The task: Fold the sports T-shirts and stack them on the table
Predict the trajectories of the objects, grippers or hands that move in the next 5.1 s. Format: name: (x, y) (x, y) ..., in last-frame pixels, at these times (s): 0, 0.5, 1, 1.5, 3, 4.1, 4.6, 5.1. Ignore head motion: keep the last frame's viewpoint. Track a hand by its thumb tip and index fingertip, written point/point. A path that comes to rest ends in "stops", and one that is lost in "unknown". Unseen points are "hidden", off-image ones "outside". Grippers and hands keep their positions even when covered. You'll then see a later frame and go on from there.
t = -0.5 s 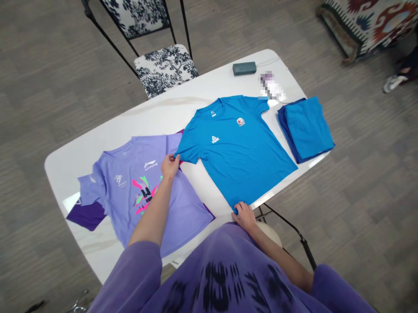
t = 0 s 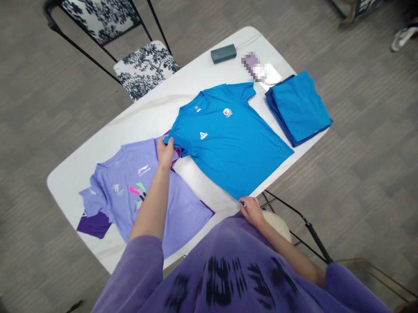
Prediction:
bright blue sports T-shirt: (230, 142) (243, 132) (240, 128) (232, 126) (237, 132) (261, 124) (247, 132) (239, 139)
left hand: (172, 138)/(170, 140) (212, 98)/(208, 100) (221, 142)/(213, 132) (216, 142)/(208, 131) (224, 142)/(212, 132) (260, 82)/(258, 81) (215, 97)/(215, 102) (206, 117)/(199, 115)
right hand: (242, 205)/(238, 205) (268, 181)/(268, 175) (232, 131)/(230, 131) (174, 114)/(182, 113) (270, 148)/(274, 137) (299, 144)/(298, 143) (286, 167)/(281, 166) (271, 173)/(269, 171)

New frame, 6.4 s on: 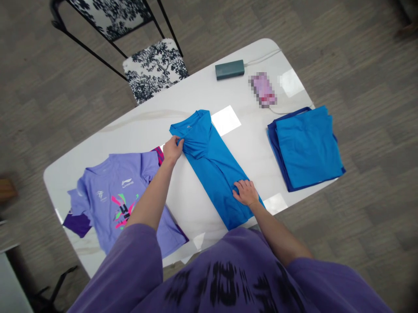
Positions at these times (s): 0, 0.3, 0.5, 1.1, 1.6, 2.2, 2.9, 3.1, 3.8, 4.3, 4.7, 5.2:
bright blue sports T-shirt: (215, 169) (214, 167) (214, 168) (213, 166) (213, 164) (216, 167) (222, 174) (223, 180) (225, 202) (218, 169) (218, 169) (225, 192)
left hand: (183, 141)/(181, 141) (196, 127)/(193, 123) (213, 115)/(206, 114) (206, 108)/(204, 109) (214, 124)/(210, 116) (232, 227)/(227, 211) (239, 253)/(238, 251) (241, 265)/(239, 264) (207, 295)/(212, 269) (192, 159)/(183, 159) (196, 159)/(190, 160) (203, 233)/(202, 215)
right hand: (234, 190)/(234, 184) (232, 191)/(234, 184) (232, 191)/(233, 184) (233, 191)/(234, 184) (234, 190)/(233, 184) (235, 196)/(235, 187) (272, 228)/(275, 227) (272, 242)/(275, 242) (273, 267)/(269, 243) (222, 146)/(228, 136) (220, 146)/(222, 144) (255, 215)/(258, 203)

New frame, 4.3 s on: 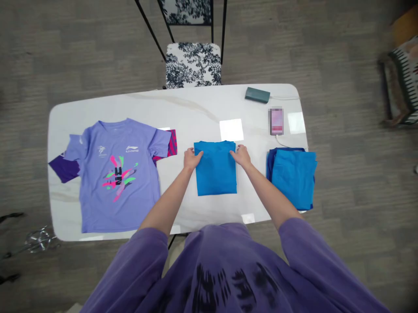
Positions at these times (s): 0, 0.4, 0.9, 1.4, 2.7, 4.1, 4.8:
bright blue sports T-shirt: (216, 169) (216, 169) (218, 187) (273, 247) (294, 178) stops
lavender printed sports T-shirt: (120, 177) (120, 177) (120, 177) (120, 177) (120, 177) (124, 180) (182, 181)
left hand: (203, 151)/(194, 148) (205, 152)/(200, 151) (201, 207)/(200, 196) (281, 312)/(273, 272) (199, 270)/(195, 275) (140, 235)/(142, 237) (227, 230)/(227, 230)
right hand: (231, 150)/(237, 145) (229, 151)/(231, 149) (243, 207)/(247, 201) outside/(349, 301) (264, 219)/(264, 216) (152, 131)/(154, 129) (218, 137)/(219, 130)

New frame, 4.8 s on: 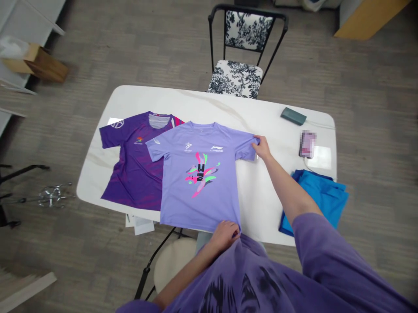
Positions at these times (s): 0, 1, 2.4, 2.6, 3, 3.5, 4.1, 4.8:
lavender printed sports T-shirt: (201, 177) (226, 183) (223, 180) (223, 181) (224, 182) (241, 188) (239, 179) (235, 173)
left hand: (240, 236)/(240, 237) (199, 233)/(202, 225) (176, 154)/(170, 151) (174, 154)/(171, 153) (181, 143)/(178, 144) (242, 142)/(238, 142) (218, 175)/(220, 163) (215, 172)/(218, 161)
right hand: (252, 143)/(254, 136) (247, 242)/(245, 234) (178, 229)/(180, 229) (179, 232)/(179, 231) (185, 240)/(185, 234) (223, 248)/(222, 241) (224, 158)/(224, 157) (216, 129)/(219, 131)

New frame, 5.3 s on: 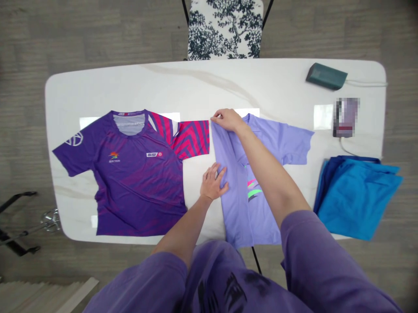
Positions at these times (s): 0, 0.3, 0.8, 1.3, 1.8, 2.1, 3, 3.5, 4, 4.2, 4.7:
lavender printed sports T-shirt: (252, 180) (254, 180) (256, 181) (256, 182) (255, 185) (260, 193) (283, 206) (273, 205) (256, 201) (255, 199) (250, 197)
left hand: (226, 183)/(226, 168) (226, 183)/(225, 167) (228, 184)/(226, 168) (228, 184)/(226, 168) (232, 192)/(228, 172) (237, 200)/(231, 177) (319, 155)/(317, 149) (271, 141)/(263, 146) (242, 157)/(232, 145) (255, 178)/(257, 163) (236, 177)/(239, 172)
right hand: (214, 119)/(216, 119) (245, 131)/(250, 127) (269, 143)/(273, 139) (267, 168)/(268, 171) (241, 233)/(242, 227) (248, 260)/(251, 250) (307, 250)/(306, 247) (290, 268)/(286, 260) (269, 265)/(266, 258) (266, 252)/(268, 246) (266, 255)/(264, 254)

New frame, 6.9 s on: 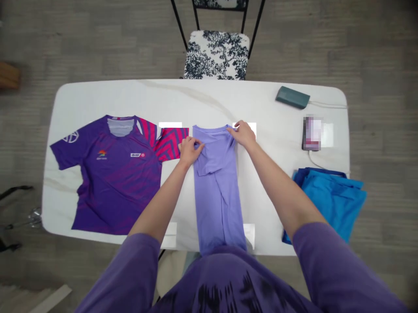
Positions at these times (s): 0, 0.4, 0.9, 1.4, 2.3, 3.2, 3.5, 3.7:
lavender printed sports T-shirt: (217, 187) (219, 184) (219, 183) (219, 191) (217, 207) (222, 200) (221, 199) (219, 219)
left hand: (203, 145)/(201, 145) (201, 140)/(199, 140) (201, 142)/(198, 139) (202, 179)/(205, 177) (213, 180)/(219, 169) (243, 158)/(240, 139) (207, 223)/(204, 210) (208, 288)/(200, 287)
right hand: (228, 127)/(234, 128) (233, 122)/(235, 120) (233, 126)/(238, 121) (229, 250)/(231, 248) (228, 272)/(228, 265) (230, 260)/(237, 245) (247, 265)/(250, 256) (242, 282)/(244, 280)

